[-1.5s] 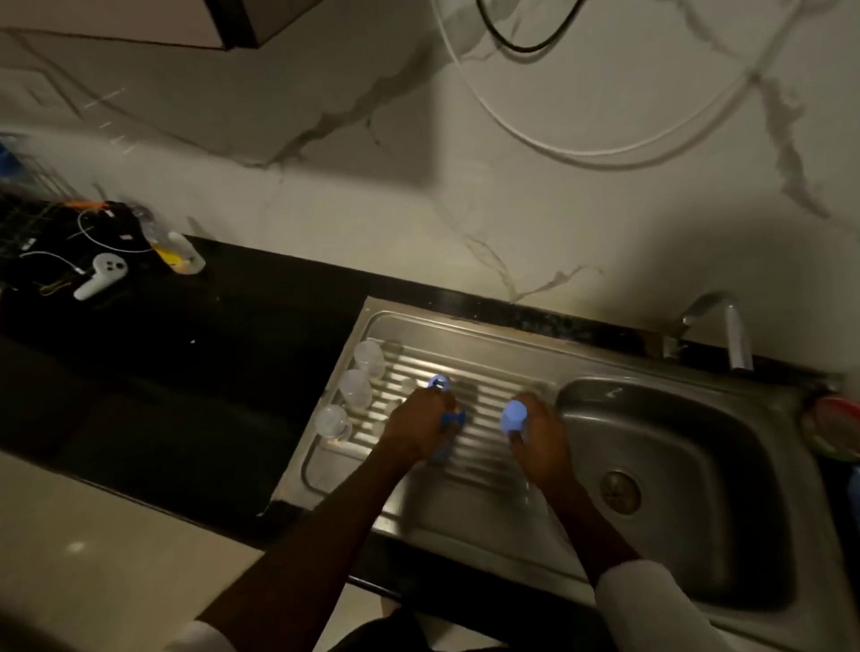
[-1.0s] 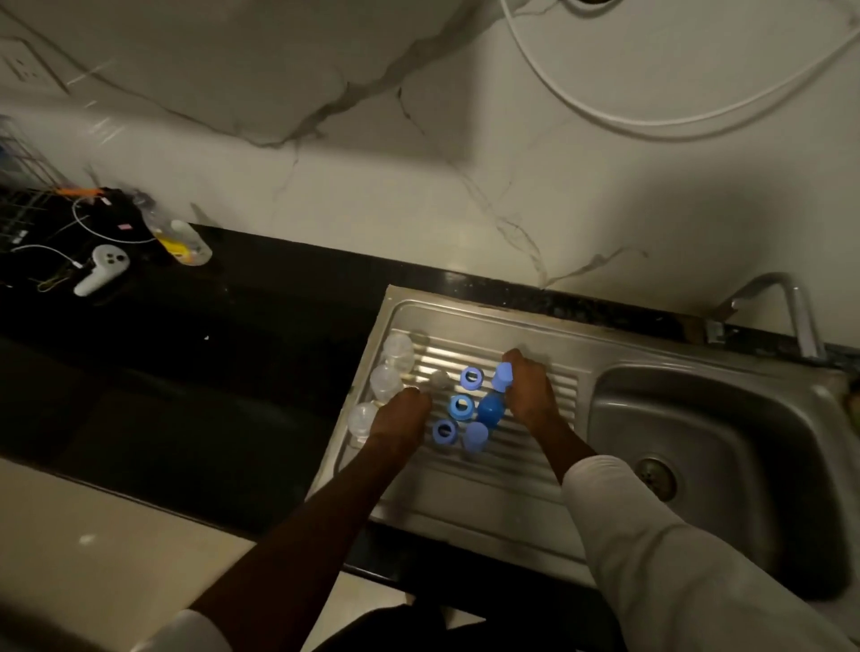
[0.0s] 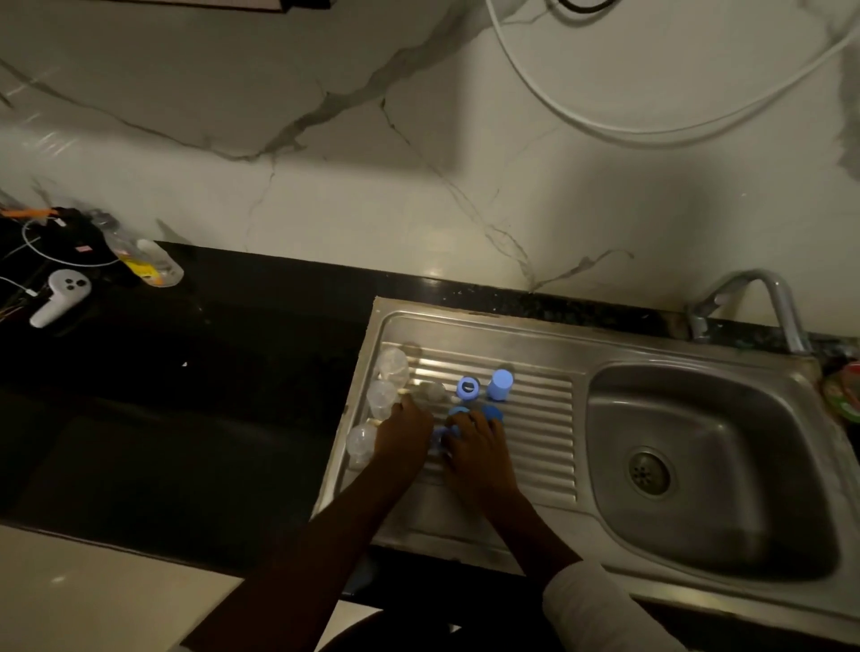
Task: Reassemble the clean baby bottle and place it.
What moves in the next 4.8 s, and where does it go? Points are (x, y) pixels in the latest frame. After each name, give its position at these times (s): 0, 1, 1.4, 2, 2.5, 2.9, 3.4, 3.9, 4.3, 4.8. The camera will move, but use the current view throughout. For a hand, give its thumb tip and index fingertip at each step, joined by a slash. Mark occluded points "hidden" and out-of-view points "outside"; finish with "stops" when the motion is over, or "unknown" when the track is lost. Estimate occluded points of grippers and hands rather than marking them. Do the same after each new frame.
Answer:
periwinkle screw ring: (441, 437) (657, 461) outside outside (645, 438) (640, 419) (640, 410) (636, 403) (628, 403) (625, 401)
clear silicone nipple: hidden hidden (625, 263) (561, 212) (568, 425) (600, 407) (607, 400) (626, 406) (641, 410) (641, 408)
left hand: (422, 424)/(420, 414) (534, 431)/(535, 411) (645, 272)/(659, 277) (590, 216)/(614, 235) (569, 417)/(555, 420) (606, 416)/(601, 408) (610, 401)/(612, 401) unknown
right hand: (446, 445)/(444, 436) (649, 467)/(649, 453) outside outside (633, 450)/(640, 435) (626, 428)/(642, 409) (625, 415)/(644, 399) (625, 410)/(638, 393) (621, 412)/(632, 397) (637, 409)/(642, 398)

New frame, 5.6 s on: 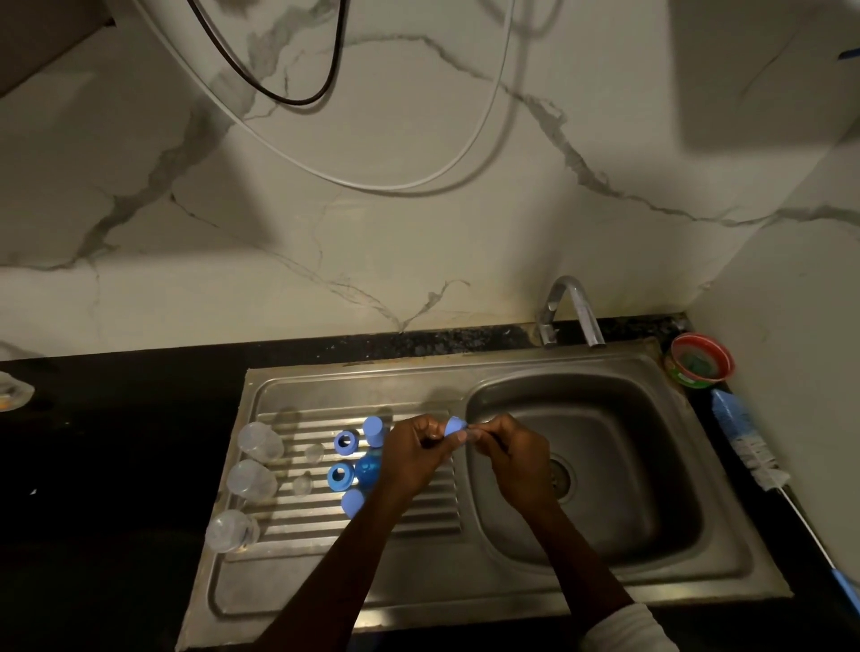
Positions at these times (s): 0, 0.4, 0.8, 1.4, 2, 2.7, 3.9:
periwinkle screw ring: (456, 428) (451, 423) (449, 424) (426, 428) (430, 433) (392, 464) (451, 438)
clear silicone nipple: (470, 430) (468, 429) (462, 429) (436, 431) (442, 434) (406, 465) hidden
clear printed baby bottle: (231, 531) (231, 531) (231, 531) (231, 531) (231, 531) hidden (311, 428)
left hand: (461, 435)/(453, 442) (456, 429)/(452, 440) (455, 429)/(447, 432) (426, 427)/(431, 434) (426, 427)/(435, 441) (285, 484)/(254, 466) (330, 440)/(319, 417)
right hand: (472, 428)/(477, 435) (477, 426)/(477, 430) (463, 432)/(468, 441) (435, 432)/(436, 439) (423, 453)/(431, 416) (389, 468)/(391, 469) (441, 438)/(441, 429)

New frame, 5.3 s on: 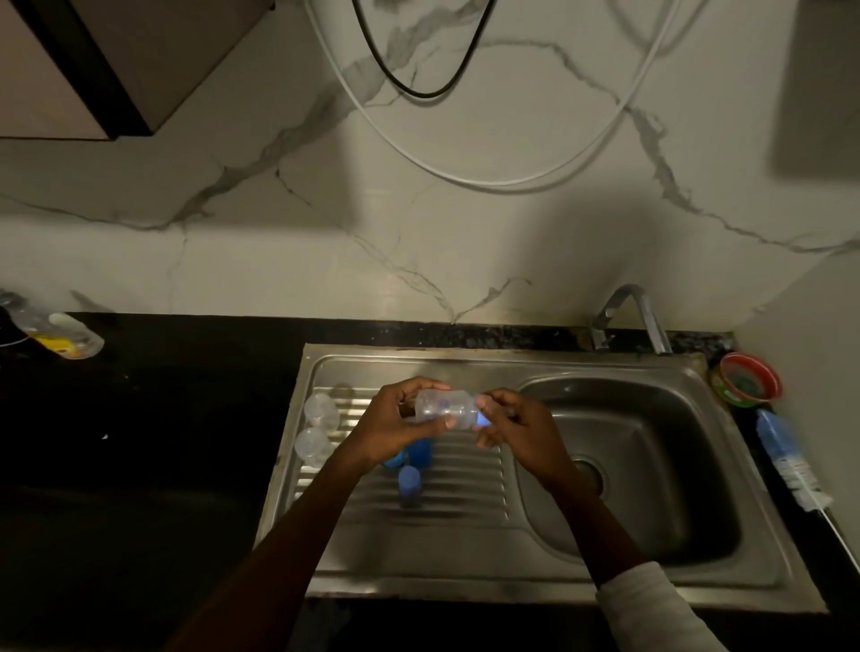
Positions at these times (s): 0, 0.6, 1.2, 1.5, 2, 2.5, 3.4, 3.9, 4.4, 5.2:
periwinkle screw ring: (482, 411) (475, 416) (473, 415) (454, 410) (394, 411) (430, 259) (458, 241) (454, 211) (475, 413) hidden
clear silicone nipple: hidden hidden hidden hidden (407, 413) (426, 357) (472, 222) (468, 189) (492, 415) hidden
clear printed baby bottle: (445, 409) (438, 410) (440, 407) (420, 403) (361, 407) (395, 273) (445, 274) (434, 248) (444, 408) (448, 402)
light blue bottle cap: (410, 481) (410, 481) (410, 481) (410, 481) (404, 486) (569, 275) (675, 287) (789, 191) (540, 427) (501, 408)
left hand: (451, 420)/(447, 390) (445, 424)/(443, 386) (449, 420)/(446, 385) (430, 420)/(425, 382) (380, 419)/(368, 392) (387, 251)/(401, 261) (445, 259)/(470, 271) (416, 223)/(454, 244) (455, 421)/(439, 393) (455, 409)/(448, 383)
right hand: (477, 404)/(475, 406) (476, 397)/(470, 424) (473, 404)/(470, 414) (468, 391)/(450, 412) (404, 490)/(396, 463) (578, 278)/(570, 263) (627, 302)/(612, 291) (772, 227)/(726, 184) (536, 432)/(537, 412) (504, 410)/(504, 390)

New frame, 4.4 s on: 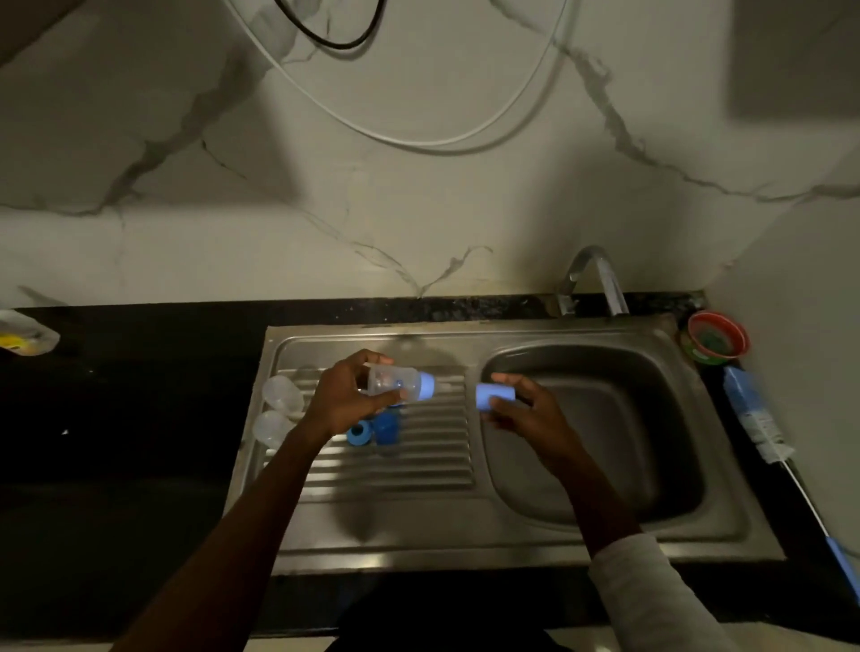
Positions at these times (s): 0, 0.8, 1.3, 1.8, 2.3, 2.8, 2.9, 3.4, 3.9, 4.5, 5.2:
clear printed baby bottle: (394, 383) (400, 377) (394, 385) (386, 409) (166, 441) (170, 473) stops
light blue bottle cap: (494, 397) (449, 379) (440, 380) (365, 378) (117, 432) (133, 464) stops
bright blue screw ring: (359, 433) (359, 433) (359, 433) (359, 433) (359, 433) (359, 433) (359, 433) (359, 433) (350, 445) (438, 321) (481, 244)
clear silicone nipple: (321, 438) (321, 438) (321, 438) (321, 438) (321, 438) (321, 438) (321, 438) hidden hidden (382, 332) (397, 292)
left hand: (404, 396)/(390, 368) (403, 384)/(398, 358) (400, 395)/(396, 374) (391, 420)/(376, 392) (164, 447)/(134, 446) (172, 481)/(138, 477) (179, 488)/(130, 482) (298, 471)/(301, 441) (324, 444)/(316, 426) (380, 327)/(377, 339) (392, 275)/(401, 277)
right hand: (491, 402)/(493, 382) (454, 381)/(456, 361) (441, 383)/(445, 360) (364, 393)/(376, 362) (274, 426)/(273, 412) (333, 432)/(326, 426) (337, 433)/(331, 429) (360, 439)/(356, 430) (358, 448)/(357, 440) (429, 330)/(432, 304) (487, 266)/(481, 242)

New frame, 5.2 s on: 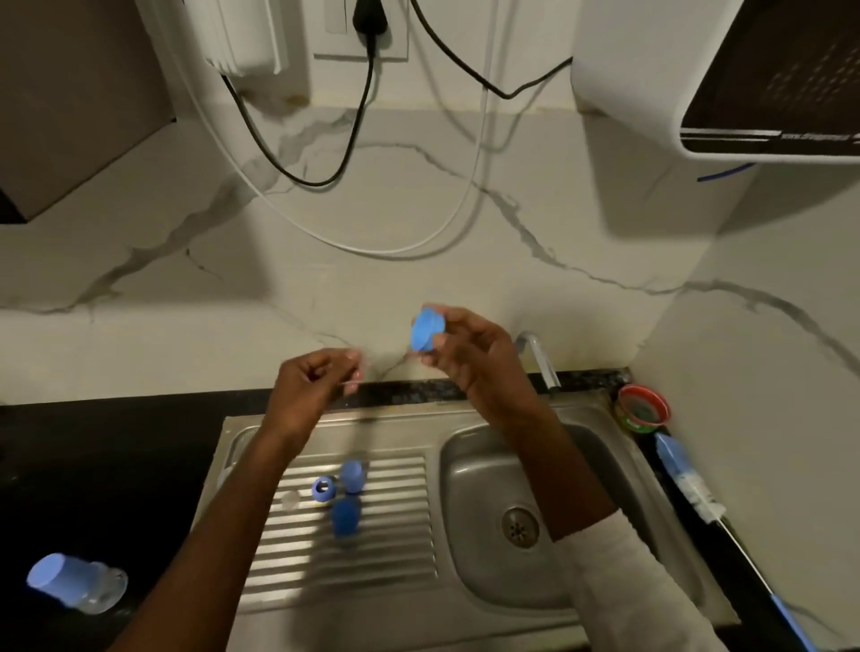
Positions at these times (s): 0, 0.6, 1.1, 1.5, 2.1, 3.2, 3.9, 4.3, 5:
bright blue screw ring: (427, 329) (431, 346) (401, 456) (395, 461) (390, 456) (388, 459) (381, 448) (378, 458) (398, 476)
clear silicone nipple: (357, 372) (357, 375) (379, 447) (382, 460) (400, 455) (401, 457) (395, 448) (393, 458) hidden
left hand: (353, 357)/(360, 359) (352, 378)/(352, 382) (382, 448)/(380, 459) (384, 463)/(392, 459) (395, 451)/(395, 465) (393, 450)/(392, 466) (389, 444)/(384, 462) (384, 457)/(384, 461) (245, 521)/(187, 496)
right hand: (430, 346)/(425, 327) (433, 354)/(425, 336) (398, 467)/(407, 447) (394, 467)/(401, 447) (395, 463)/(400, 443) (404, 458)/(408, 467) (402, 448)/(402, 454) (374, 468)/(383, 443) (389, 486)/(390, 462)

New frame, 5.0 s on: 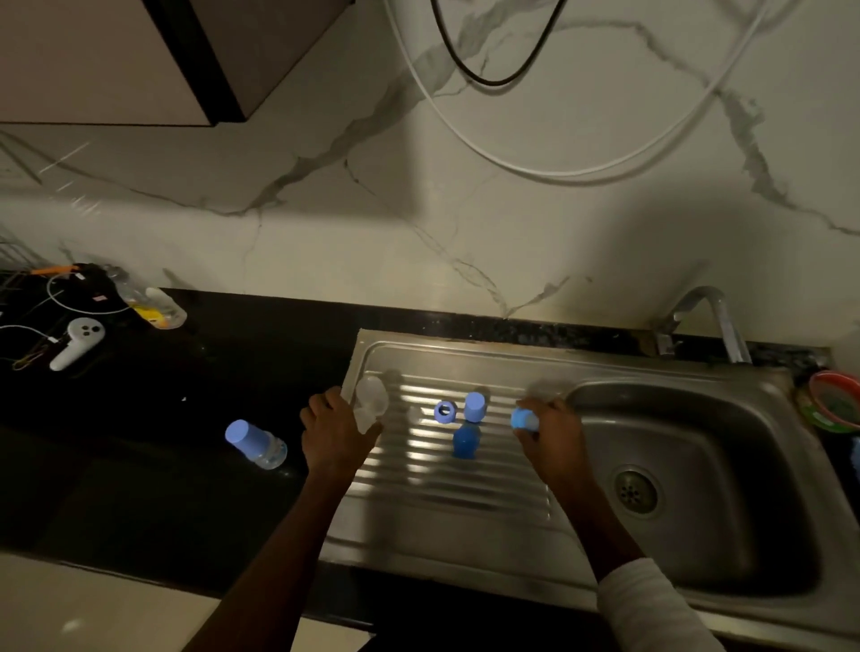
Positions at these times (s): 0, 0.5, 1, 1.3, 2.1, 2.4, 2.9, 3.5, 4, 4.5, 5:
bright blue screw ring: (523, 419) (512, 437) (735, 234) (577, 443) (625, 251) (581, 423) (565, 410) (580, 415) (576, 421) (569, 420) (539, 425)
clear silicone nipple: hidden hidden (729, 238) hidden hidden hidden (584, 417) (598, 420) hidden hidden hidden
clear baby bottle: (361, 422) (357, 432) (426, 224) (450, 370) (473, 263) (460, 384) (537, 396) (551, 409) (546, 412) (541, 413) (508, 419)
left hand: (383, 429)/(337, 397) (371, 447)/(350, 417) (411, 225)/(456, 234) (457, 384)/(463, 354) (470, 250)/(470, 240) (475, 395)/(479, 370) (518, 402)/(508, 374) (560, 421)/(555, 386) (553, 428)/(550, 386) (547, 426)/(543, 387) (521, 439)/(513, 400)
right hand: (519, 429)/(522, 407) (495, 444)/(506, 427) (709, 244)/(663, 209) (564, 443)/(575, 430) (645, 258)/(627, 235) (569, 413)/(573, 403) (564, 422)/(570, 396) (580, 414)/(575, 402) (585, 397)/(568, 424) (574, 415)/(565, 427) (537, 403)/(532, 429)

